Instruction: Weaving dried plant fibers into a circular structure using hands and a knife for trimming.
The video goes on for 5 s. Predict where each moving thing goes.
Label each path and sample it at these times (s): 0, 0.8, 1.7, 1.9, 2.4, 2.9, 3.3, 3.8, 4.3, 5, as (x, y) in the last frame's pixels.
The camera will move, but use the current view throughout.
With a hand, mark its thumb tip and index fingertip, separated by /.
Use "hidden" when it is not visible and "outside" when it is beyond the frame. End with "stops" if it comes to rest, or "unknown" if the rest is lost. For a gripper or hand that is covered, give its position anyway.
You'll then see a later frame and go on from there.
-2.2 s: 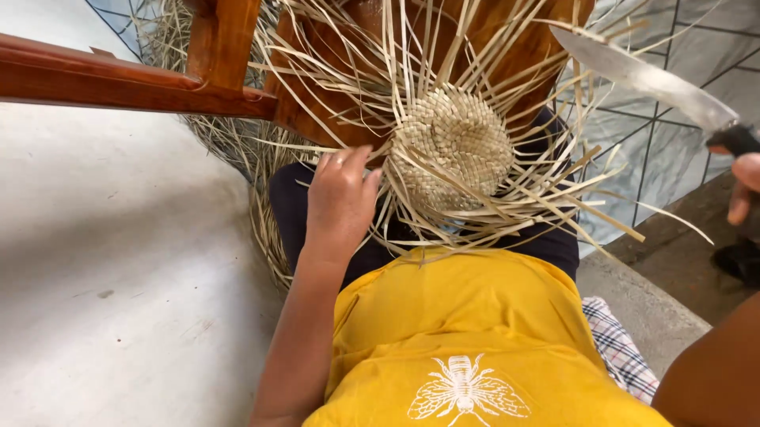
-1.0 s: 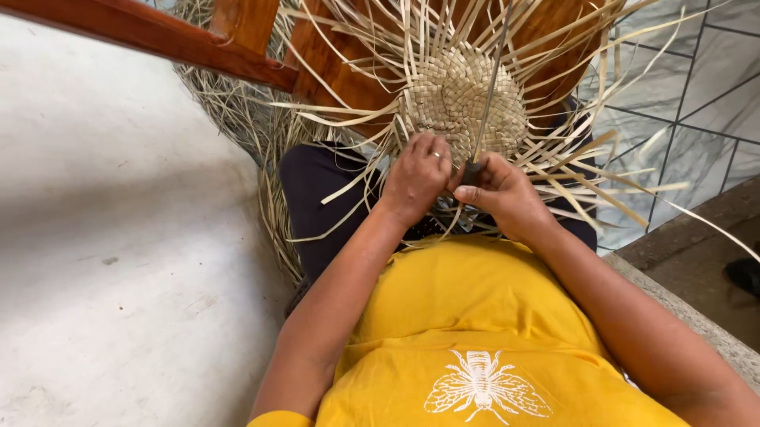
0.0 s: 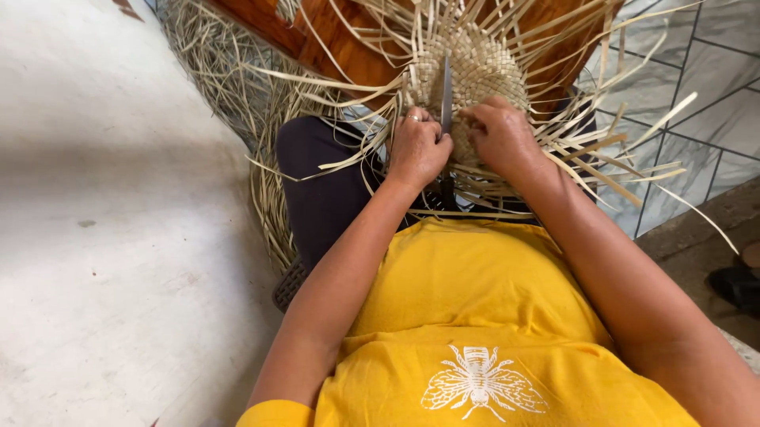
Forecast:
black-handled knife: (446, 125) (442, 110) (441, 109) (444, 114) (444, 112) (444, 112) (445, 111) (443, 107) stops
round woven straw piece with loose strands: (463, 90) (454, 63) (445, 56) (447, 56) (450, 59) (455, 47) (461, 48) (464, 48) (459, 48) (453, 70)
left hand: (448, 138)/(436, 145) (440, 127)/(440, 123) (439, 132)/(435, 129) (439, 133)/(435, 129) (441, 135)/(440, 133) stops
right hand: (471, 131)/(464, 114) (471, 83)/(458, 72) (458, 74)/(450, 75) (458, 76)/(449, 74) (455, 77)/(450, 76) (465, 83)/(461, 80) (461, 84)/(460, 82) (461, 80)/(462, 75) (457, 77)/(459, 78) outside

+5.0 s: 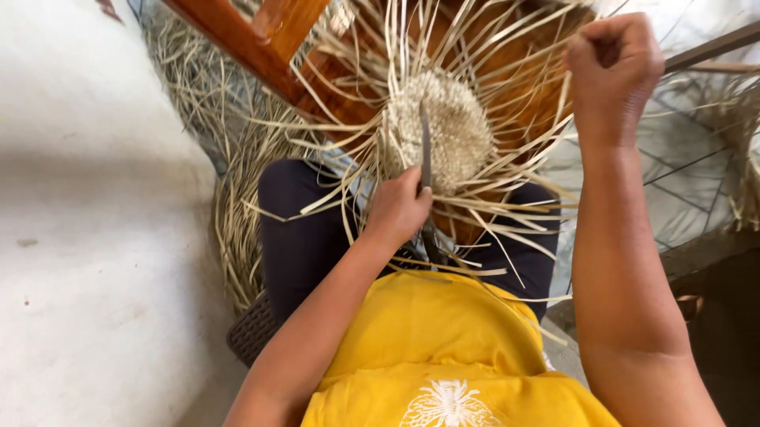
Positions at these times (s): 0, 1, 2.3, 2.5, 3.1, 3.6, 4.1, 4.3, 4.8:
black-handled knife: (426, 173) (652, 168) (520, 56) (531, 47) stops
round woven straw piece with loose strands: (437, 130) (429, 128) (429, 128) (429, 128) (452, 125) (465, 112) (458, 115) (453, 112) (457, 124)
left hand: (426, 191)/(427, 191) (353, 175)/(358, 171) (292, 187)/(299, 178) (336, 186)/(328, 160) (468, 240)/(454, 213) (392, 201)/(411, 200) (404, 196)/(398, 193) (417, 215)/(400, 212) (463, 251)/(453, 231)
right hand: (572, 47)/(579, 40) (624, 219)/(653, 199) (563, 93)/(562, 78) (615, 93)/(595, 81) (403, 192)/(430, 152) (449, 160)/(453, 156) (444, 175)/(449, 172) (429, 174)/(449, 170) (424, 216)/(452, 189)

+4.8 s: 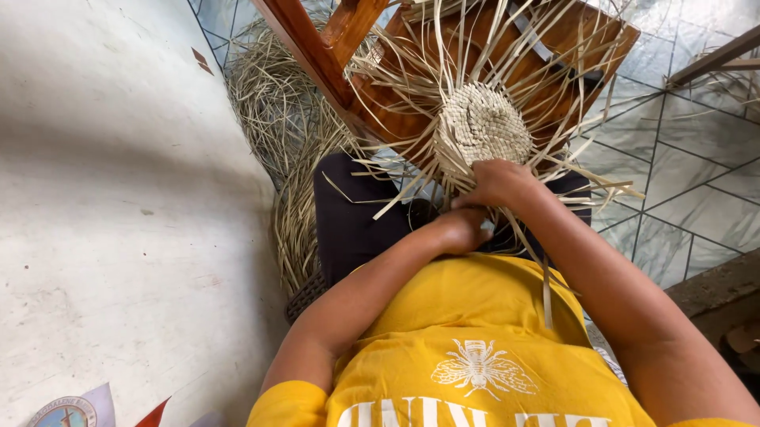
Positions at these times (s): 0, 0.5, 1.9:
round woven straw piece with loose strands: (482, 133) (485, 127) (462, 86)
left hand: (492, 234)/(482, 220) (489, 247)/(502, 240) (492, 212)/(490, 176)
right hand: (454, 206)/(479, 185) (492, 187)/(501, 183) (487, 151)/(480, 117)

